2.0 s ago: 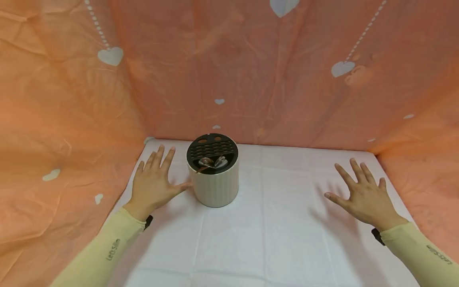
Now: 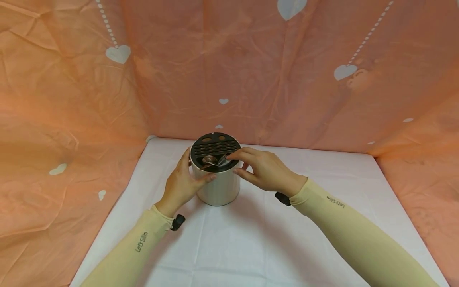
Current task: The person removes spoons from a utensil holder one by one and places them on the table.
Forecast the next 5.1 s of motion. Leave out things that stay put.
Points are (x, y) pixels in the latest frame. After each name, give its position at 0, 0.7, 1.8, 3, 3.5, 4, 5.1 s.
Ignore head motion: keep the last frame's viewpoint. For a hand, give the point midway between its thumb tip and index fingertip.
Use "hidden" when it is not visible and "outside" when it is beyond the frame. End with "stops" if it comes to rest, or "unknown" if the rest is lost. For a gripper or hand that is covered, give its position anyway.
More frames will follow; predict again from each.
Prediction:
silver spoon with plain white handle: (223, 161) (223, 162) (222, 163) (222, 163) (224, 155) (244, 141) (282, 182)
right hand: (229, 166) (226, 165) (222, 163) (222, 162) (224, 149) (260, 110) (289, 159)

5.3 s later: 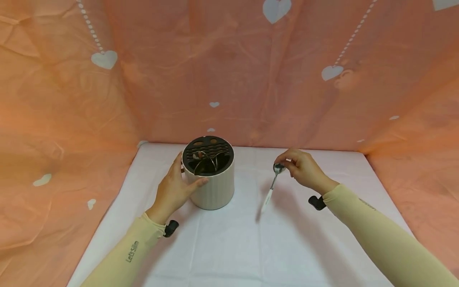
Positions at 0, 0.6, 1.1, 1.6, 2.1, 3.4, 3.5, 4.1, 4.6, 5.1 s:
silver spoon with plain white handle: (272, 187) (263, 192) (258, 199) (256, 204) stops
right hand: (276, 164) (266, 172) (259, 176) (253, 182) (250, 184) (256, 162) (253, 160) (223, 158) (220, 158) (220, 152)

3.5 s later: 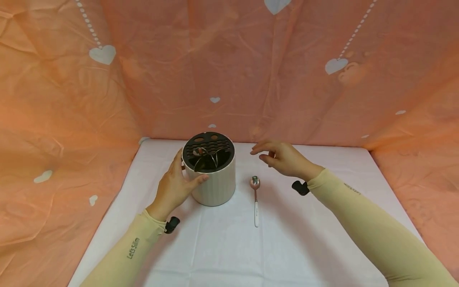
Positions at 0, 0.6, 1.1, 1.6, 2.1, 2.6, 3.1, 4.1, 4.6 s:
gold spoon with dark green handle: hidden hidden (221, 154) (221, 150) (224, 138) (239, 127) (262, 149) (278, 189) (275, 198)
right hand: (254, 157) (224, 154) (220, 155) (221, 149) (226, 129) (248, 106) (267, 126) (276, 169) (273, 177)

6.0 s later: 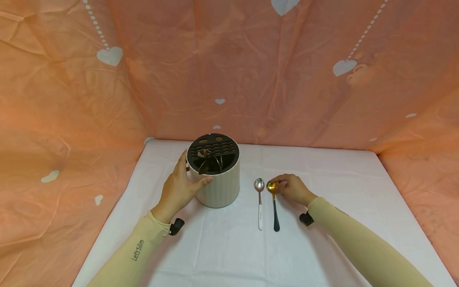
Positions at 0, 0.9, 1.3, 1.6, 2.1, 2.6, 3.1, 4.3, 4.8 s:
right hand: (274, 184) (270, 185) (273, 184) (280, 181) (276, 167) (237, 166) (223, 163) (220, 165) (216, 158)

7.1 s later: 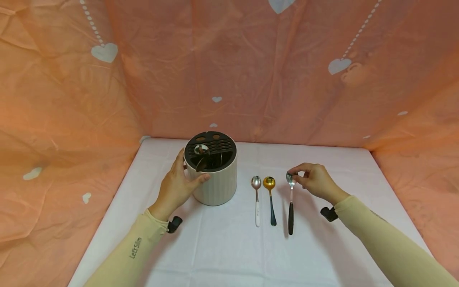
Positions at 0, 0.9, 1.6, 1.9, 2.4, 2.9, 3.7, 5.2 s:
silver spoon with black handle: (291, 203) (291, 207) (289, 204) (289, 204) (287, 203) (287, 202) (288, 201) (284, 213)
right hand: (288, 177) (285, 183) (283, 182) (283, 182) (280, 182) (280, 181) (281, 183) (216, 160)

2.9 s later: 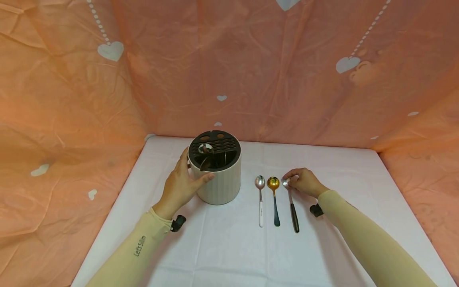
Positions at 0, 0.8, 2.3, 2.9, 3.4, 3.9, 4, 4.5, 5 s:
silver spoon with black handle: (291, 203) (292, 202) (288, 217) stops
silver spoon with patterned white handle: hidden hidden (224, 160) (221, 159) (217, 157) (225, 141) (228, 136) (255, 125) (285, 153)
right hand: (284, 181) (285, 183) (220, 160) (221, 156) (223, 146) (237, 121) (243, 114) (277, 100) (297, 133)

